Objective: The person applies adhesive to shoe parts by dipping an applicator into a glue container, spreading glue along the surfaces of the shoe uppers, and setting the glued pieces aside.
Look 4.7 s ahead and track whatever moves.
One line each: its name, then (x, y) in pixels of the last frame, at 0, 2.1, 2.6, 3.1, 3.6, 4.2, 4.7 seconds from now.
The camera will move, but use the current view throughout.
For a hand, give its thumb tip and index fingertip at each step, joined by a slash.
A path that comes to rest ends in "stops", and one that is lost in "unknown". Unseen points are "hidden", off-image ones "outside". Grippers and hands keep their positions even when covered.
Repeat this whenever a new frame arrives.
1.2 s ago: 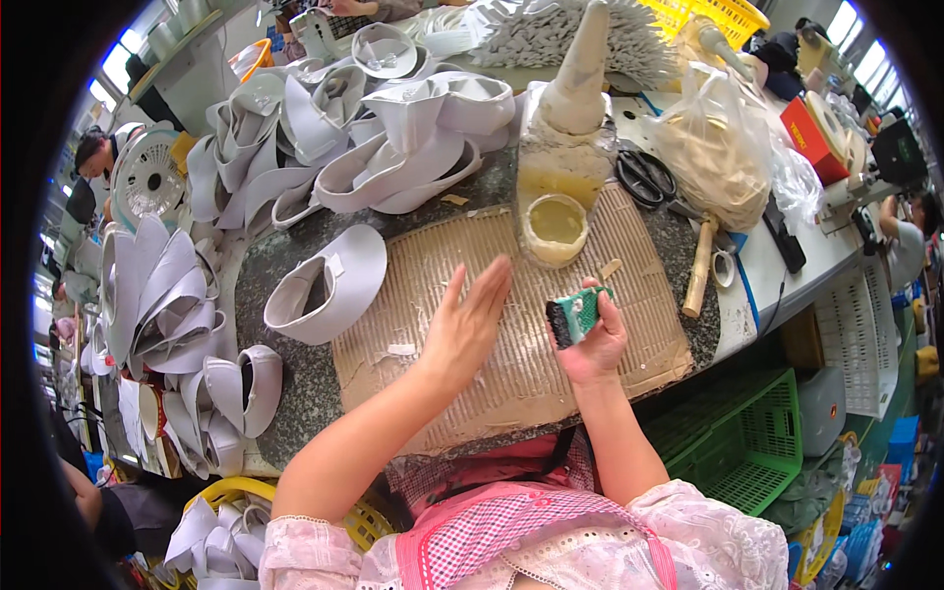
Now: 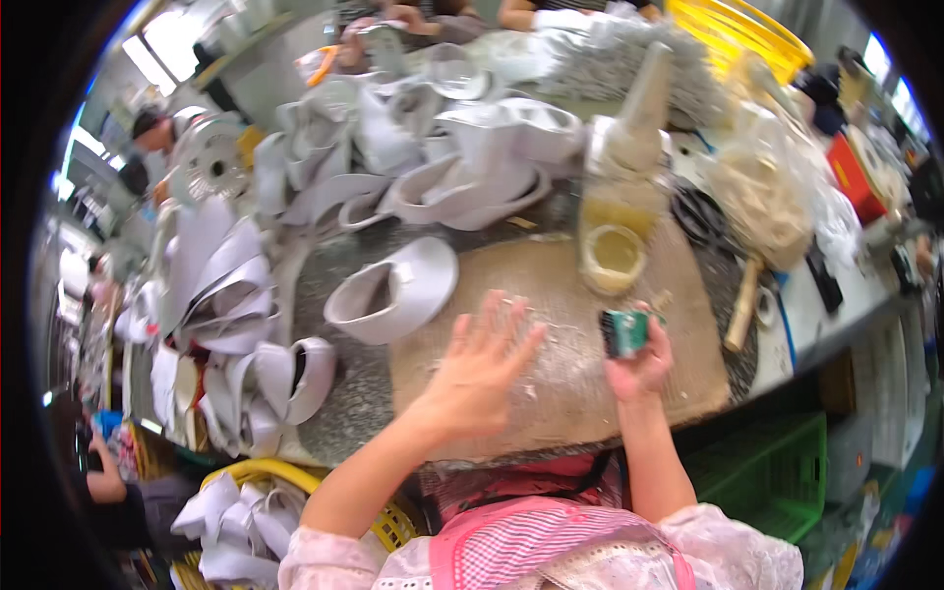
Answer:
green glue brush: (625, 332) (653, 334) (653, 342) (666, 297) (659, 298) (559, 295) (563, 360)
white shoe upper: (394, 291) (394, 291) (394, 291) (434, 283) (472, 328) (493, 342) (495, 341)
left hand: (518, 396)/(542, 328) (555, 384)/(592, 359) (418, 399)/(416, 368) (435, 356)/(413, 339) (467, 407)/(458, 377) (482, 396)/(475, 378) (480, 395)/(470, 383)
right hand: (661, 318)/(648, 302) (668, 316)/(653, 301) (672, 327)/(661, 308) (673, 295)/(674, 280) (676, 296)/(673, 286) (569, 304)/(561, 294) (574, 344)/(565, 334)

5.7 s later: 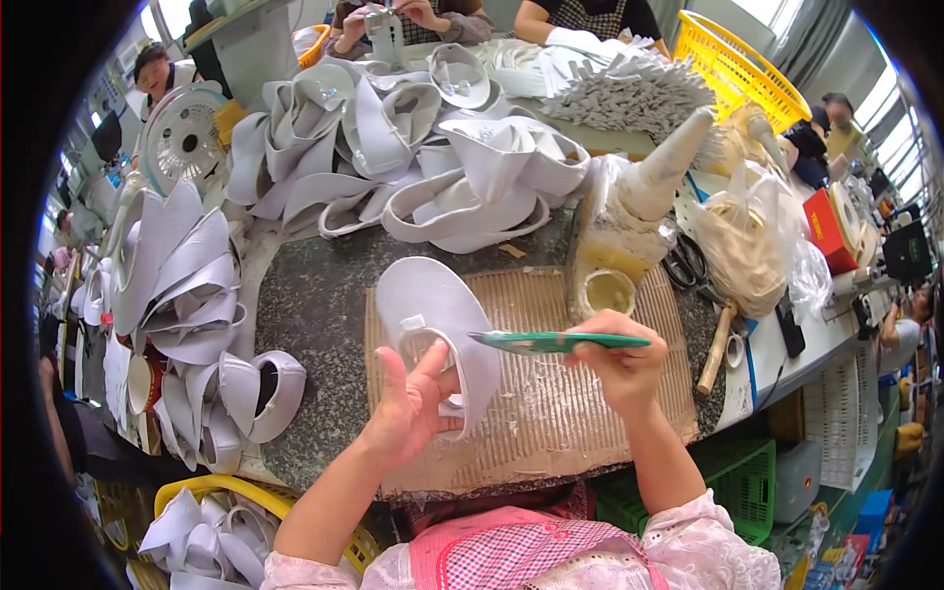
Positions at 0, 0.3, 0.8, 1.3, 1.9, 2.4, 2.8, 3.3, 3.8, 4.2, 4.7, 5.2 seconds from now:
green glue brush: (558, 342) (497, 428) (482, 336) (630, 307) (578, 361) (509, 441) (547, 412) (495, 438) (467, 424) (451, 413) (519, 484) (638, 399)
white shoe upper: (438, 339) (400, 339) (398, 337) (407, 326) (444, 383) (449, 375) (452, 382) (437, 369) (447, 365) (442, 358) (495, 409) (426, 368)
left hand: (378, 341)/(458, 334) (314, 340)/(410, 320) (303, 334)/(395, 314) (428, 337)/(409, 367) (436, 368)/(458, 346) (318, 339)/(446, 323) (455, 338)/(485, 339) (359, 362)/(350, 359) (379, 379)/(377, 370) (385, 369)/(382, 360) (435, 436)/(445, 417) (351, 394)/(357, 378)
right hand: (579, 342)/(579, 333) (512, 407)/(505, 402) (497, 358)/(492, 351) (636, 307)/(642, 304) (597, 368)/(598, 357) (532, 417)/(520, 413) (556, 419)/(556, 404) (512, 448)/(509, 437) (495, 430)/(480, 426) (465, 413)/(461, 405) (526, 483)/(525, 475) (639, 398)/(640, 384)

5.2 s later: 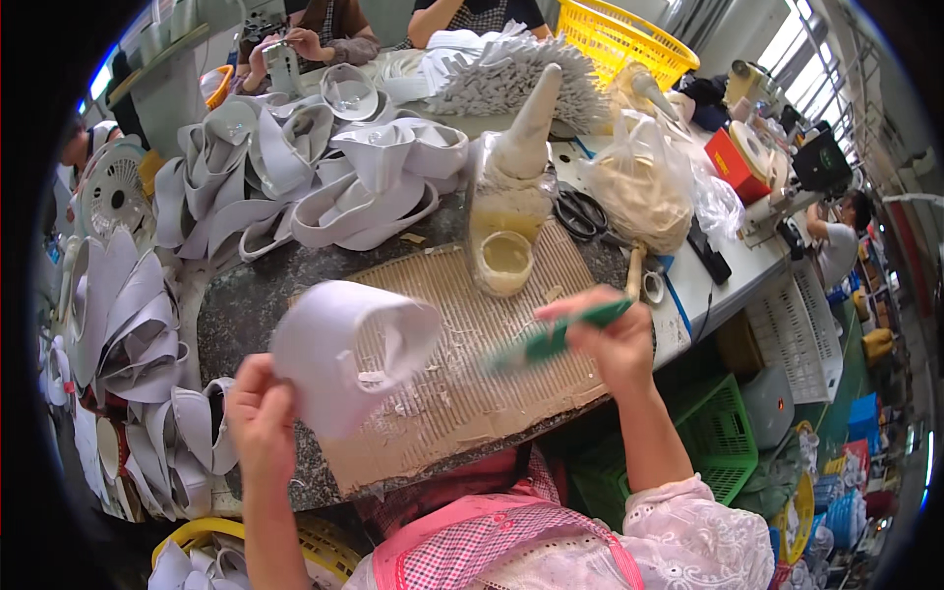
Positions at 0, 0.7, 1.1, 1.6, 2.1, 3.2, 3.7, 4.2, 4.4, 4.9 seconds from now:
green glue brush: (553, 338) (539, 314) (441, 361) (490, 355) (486, 311) (398, 334) (373, 365) (416, 383) (412, 363) (499, 382)
white shoe upper: (351, 351) (383, 314) (401, 308) (388, 322) (400, 317) (381, 350) (381, 355) (386, 356) (388, 348) (324, 285)
left hand: (289, 388)/(291, 370) (323, 320)/(343, 288) (357, 297)/(385, 262) (346, 345)/(370, 305) (432, 403)/(424, 382) (374, 428)/(373, 407) (377, 439)/(376, 413) (381, 438)/(379, 417) (383, 429)/(382, 410) (263, 334)/(267, 328)
right hand: (553, 336)/(551, 324) (548, 317)/(546, 308) (469, 361)/(457, 351) (502, 337)/(501, 340) (503, 298)/(502, 278) (406, 324)/(397, 313) (394, 371)/(365, 369) (423, 369)/(403, 371) (429, 361)/(414, 357) (517, 361)/(512, 362)

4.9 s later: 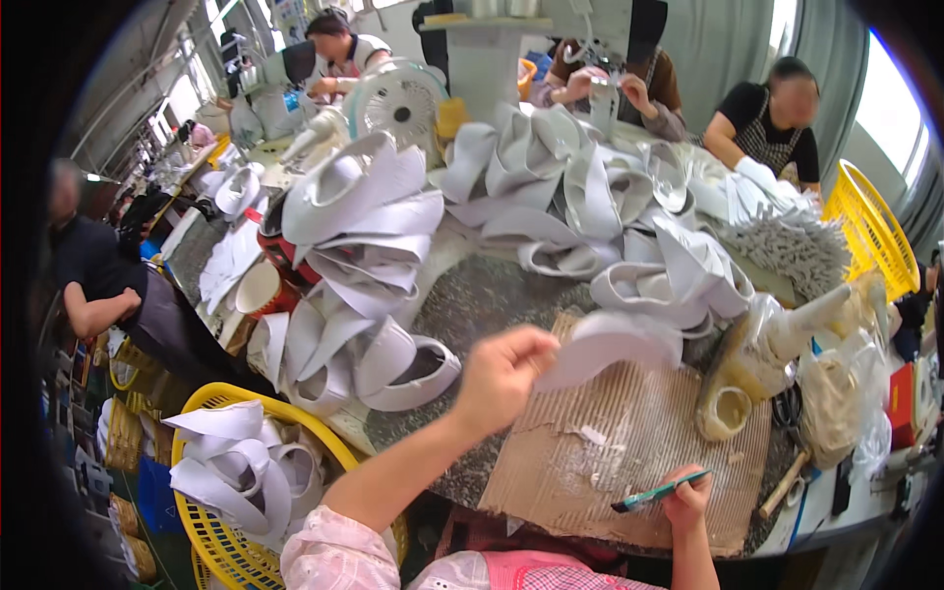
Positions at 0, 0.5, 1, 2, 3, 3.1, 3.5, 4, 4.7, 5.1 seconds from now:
green glue brush: (658, 493) (661, 480) (667, 473) (737, 459) (741, 468) (739, 468) (742, 469) (725, 462) (726, 471) (741, 481)
white shoe upper: (612, 348) (300, 220) (291, 317) (309, 348) stops
left hand: (540, 352)/(545, 349) (236, 249)/(239, 232) (239, 332)/(239, 316) (659, 492)/(668, 484) (649, 502)/(639, 497) (665, 473)/(651, 484) (672, 427)/(696, 468) (652, 500)/(669, 469) (586, 494)/(584, 484) (611, 379)/(666, 425)
right hand: (683, 485)/(677, 483) (686, 472)/(679, 470) (695, 467)/(688, 465) (751, 469)/(748, 464) (753, 476)/(748, 465) (756, 477)/(751, 470) (756, 475)/(753, 472) (741, 472)/(738, 464) (743, 476)/(739, 468) (759, 480)/(755, 479)

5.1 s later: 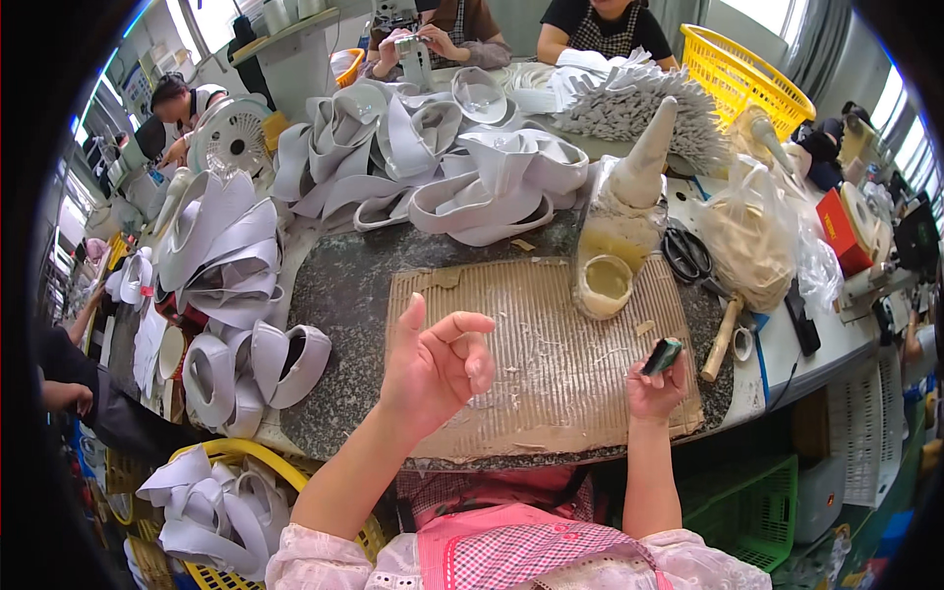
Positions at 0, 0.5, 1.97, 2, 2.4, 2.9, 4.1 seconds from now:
green glue brush: (662, 357) (653, 344) (653, 343) (653, 344) (653, 336) stops
left hand: (413, 294)/(487, 318) (541, 377)/(549, 355) (528, 475)/(552, 437) (528, 475)/(549, 438) (456, 320)/(500, 326) (555, 393)/(577, 363) (515, 343)/(555, 342)

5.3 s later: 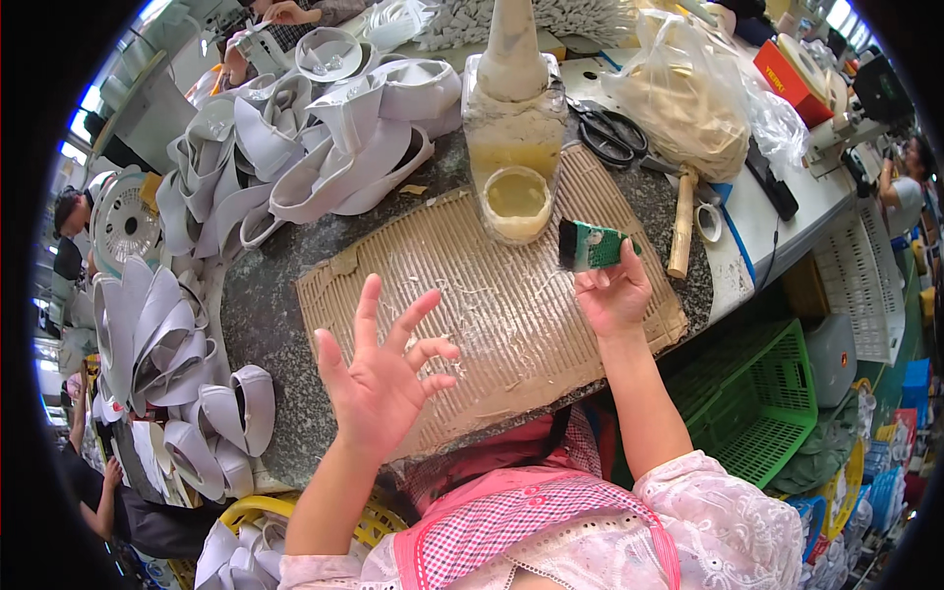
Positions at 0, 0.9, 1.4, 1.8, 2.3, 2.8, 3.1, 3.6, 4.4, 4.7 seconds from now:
green glue brush: (593, 246) (598, 243) (603, 245) (579, 271) (545, 286) (481, 278) (439, 294) (323, 277) (371, 159) (445, 145)
bunch of white shoe uppers: (383, 100) (383, 100) (383, 100) (383, 100) (377, 94) (260, 134) (254, 167) (219, 203) (346, 140) (346, 151)
white shoe upper: (357, 180) (357, 180) (357, 180) (357, 180) (357, 180) (352, 218) (357, 279) (357, 279) (383, 266) (359, 285)
left hand: (324, 334)/(392, 281) (541, 440)/(570, 379) (272, 361)/(344, 308) (348, 324)/(361, 279) (370, 115)/(321, 88) (190, 174)/(211, 185) (232, 193)/(223, 218) (144, 230)/(154, 254) (339, 269)/(330, 248) (346, 328)/(329, 307)
right hand: (633, 238)/(614, 240) (637, 238)/(618, 238) (641, 241)/(622, 239) (613, 263)/(601, 243) (575, 274)/(568, 255) (508, 256)/(495, 241) (440, 241)/(425, 258) (292, 242)/(303, 261) (336, 129)/(347, 150) (451, 44)/(420, 83)

